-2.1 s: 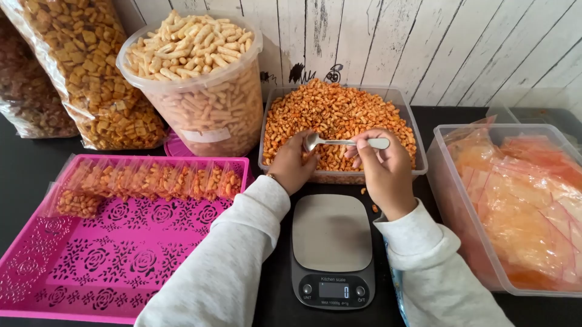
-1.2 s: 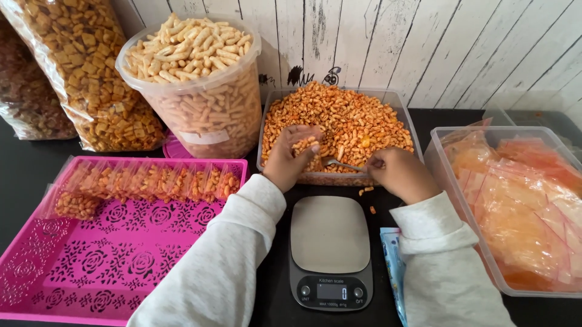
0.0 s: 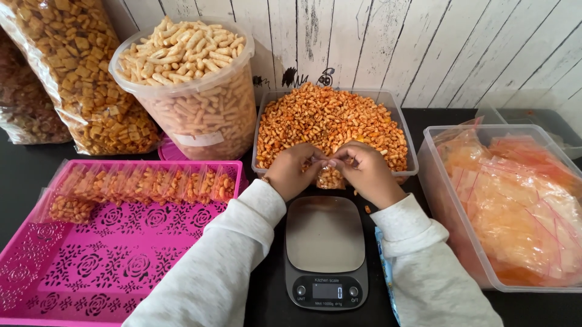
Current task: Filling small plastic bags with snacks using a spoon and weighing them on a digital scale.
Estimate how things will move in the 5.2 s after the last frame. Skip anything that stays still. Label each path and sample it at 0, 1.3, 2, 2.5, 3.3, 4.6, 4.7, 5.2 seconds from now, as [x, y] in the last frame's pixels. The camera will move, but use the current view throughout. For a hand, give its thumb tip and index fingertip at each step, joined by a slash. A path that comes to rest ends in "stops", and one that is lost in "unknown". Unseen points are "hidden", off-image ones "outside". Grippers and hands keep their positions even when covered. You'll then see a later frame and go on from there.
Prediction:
small clear zip bag: [330, 174] [332, 220] [320, 227] [320, 227] [322, 228] [83, 215] [86, 211] [78, 208]
left hand: [325, 161]/[324, 157] [325, 203]/[321, 199] [296, 203]/[295, 192] [295, 201]/[294, 193] [315, 203]/[316, 198] [76, 213]/[74, 206] [81, 210]/[82, 204] [68, 205]/[71, 204]
right hand: [330, 162]/[332, 161] [349, 205]/[346, 198] [364, 201]/[361, 190] [384, 196]/[383, 189] [345, 212]/[339, 203] [68, 203]/[56, 196] [80, 211]/[76, 209] [88, 255]/[75, 232]

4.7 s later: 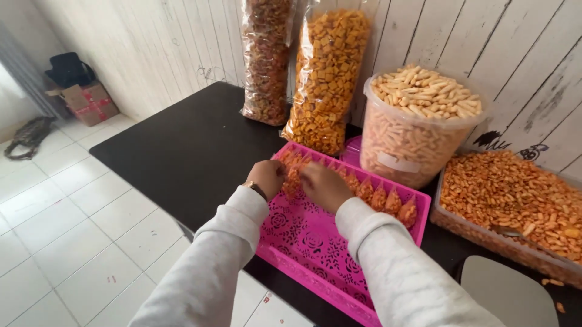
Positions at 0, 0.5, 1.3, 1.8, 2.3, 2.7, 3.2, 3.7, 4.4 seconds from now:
small clear zip bag: hidden hidden hidden hidden hidden outside outside [548, 233] [552, 222]
left hand: [283, 179]/[283, 174] [278, 172]/[277, 172] [454, 188]/[443, 184] outside outside outside outside [546, 235]/[538, 224] [540, 213]/[550, 194]
right hand: [301, 181]/[299, 178] [291, 214]/[284, 193] [534, 233]/[527, 219] outside outside outside outside [563, 233]/[551, 217] [564, 241]/[576, 220]

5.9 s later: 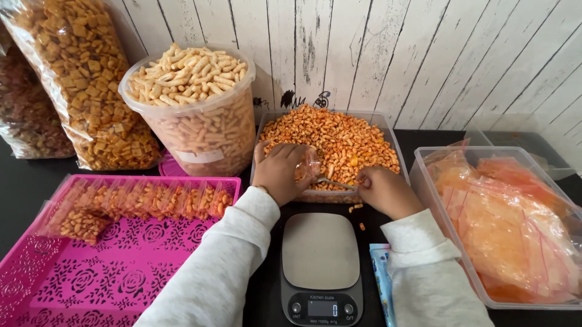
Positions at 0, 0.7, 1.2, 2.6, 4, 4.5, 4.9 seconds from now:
metal spoon: [344, 185] [340, 171] [338, 178] [339, 161] [359, 160] [328, 178] [351, 161]
small clear zip bag: [307, 165] [301, 158] [301, 160] [300, 163] [280, 146] [274, 145] [279, 149]
left hand: [311, 180]/[305, 147] [311, 167]/[296, 139] [310, 172]/[294, 144] [315, 172]/[294, 152] [282, 141]/[288, 139] [284, 145]/[278, 135] [289, 148]/[282, 141]
right hand: [359, 189]/[359, 181] [351, 164]/[345, 167] [351, 167]/[340, 174] [354, 163]/[346, 165] [369, 157]/[362, 159] [341, 169]/[331, 176] [357, 162]/[352, 160]

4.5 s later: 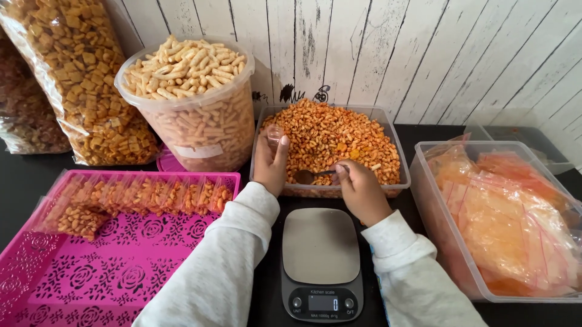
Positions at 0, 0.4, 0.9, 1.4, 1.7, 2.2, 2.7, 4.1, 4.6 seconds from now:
metal spoon: [328, 173] [351, 156] [338, 170] [352, 149] [338, 153] [377, 151] [350, 169] [338, 152] [349, 149]
small clear zip bag: [274, 139] [279, 144] [284, 148] [289, 149] [297, 155] [275, 144] [281, 146] [302, 157] [292, 149]
left hand: [284, 139]/[277, 129] [289, 143]/[282, 136] [300, 147]/[283, 135] [311, 148]/[286, 134] [318, 163]/[294, 144] [288, 137]/[275, 134] [293, 142]/[281, 137] [319, 167]/[299, 144] [305, 151]/[287, 132]
right hand: [342, 164]/[331, 171] [358, 156]/[353, 155] [357, 161]/[346, 167] [376, 149]/[367, 151] [358, 158]/[351, 158] [395, 144]/[387, 148] [362, 158]/[354, 168] [358, 157]/[352, 157] [369, 152]/[359, 149]

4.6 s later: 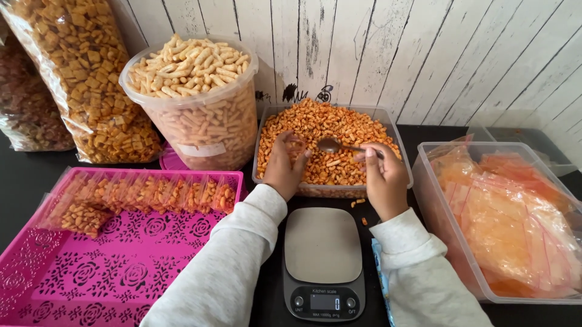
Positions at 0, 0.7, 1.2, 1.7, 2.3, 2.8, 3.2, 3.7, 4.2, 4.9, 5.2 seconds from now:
metal spoon: [351, 148] [340, 167] [338, 162] [345, 155] [340, 156] [333, 166] [338, 166] [337, 169] [352, 149] [347, 143] [347, 160]
small clear zip bag: [295, 148] [291, 148] [293, 149] [290, 158] [290, 160] [290, 154] [286, 149] [289, 150] [301, 155] [302, 153] [312, 165]
left hand: [308, 150]/[289, 131] [302, 147]/[277, 123] [297, 149]/[286, 123] [275, 140]/[276, 123] [282, 144]/[290, 124] [293, 156]/[274, 126] [299, 153]/[280, 127] [303, 151]/[281, 126] [314, 164]/[295, 136] [316, 162]/[296, 128] [326, 175]/[318, 138]
right hand: [372, 151]/[362, 148] [356, 162]/[346, 165] [356, 157]/[347, 159] [384, 147]/[375, 151] [372, 150]/[365, 152] [353, 157]/[346, 160] [353, 158]/[346, 165] [359, 166]/[351, 164] [380, 146]/[372, 151] [363, 153]/[360, 152] [362, 155]/[357, 159]

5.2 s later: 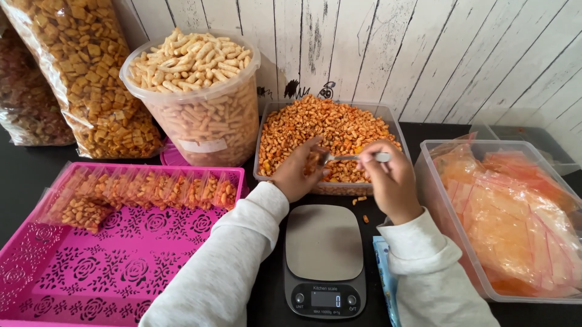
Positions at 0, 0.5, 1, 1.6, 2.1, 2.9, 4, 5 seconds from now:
metal spoon: [350, 158] [353, 154] [363, 144] [361, 149] [355, 146] [353, 156] [346, 160] [348, 148]
small clear zip bag: [315, 163] [317, 167] [310, 157] [310, 160] [304, 154] [290, 148] [289, 143] [306, 156]
left hand: [329, 173]/[321, 136] [315, 169]/[311, 161] [316, 167]/[310, 142] [324, 166]/[323, 153] [323, 164]/[310, 147] [300, 155]/[287, 135] [308, 145]/[273, 116] [314, 164]/[300, 127]
right hand: [366, 153]/[361, 158] [369, 148]/[366, 152] [393, 136]/[388, 140] [387, 143]/[382, 147] [379, 148]/[373, 151] [367, 151]/[359, 154] [366, 157]/[358, 157] [370, 153]/[364, 152]

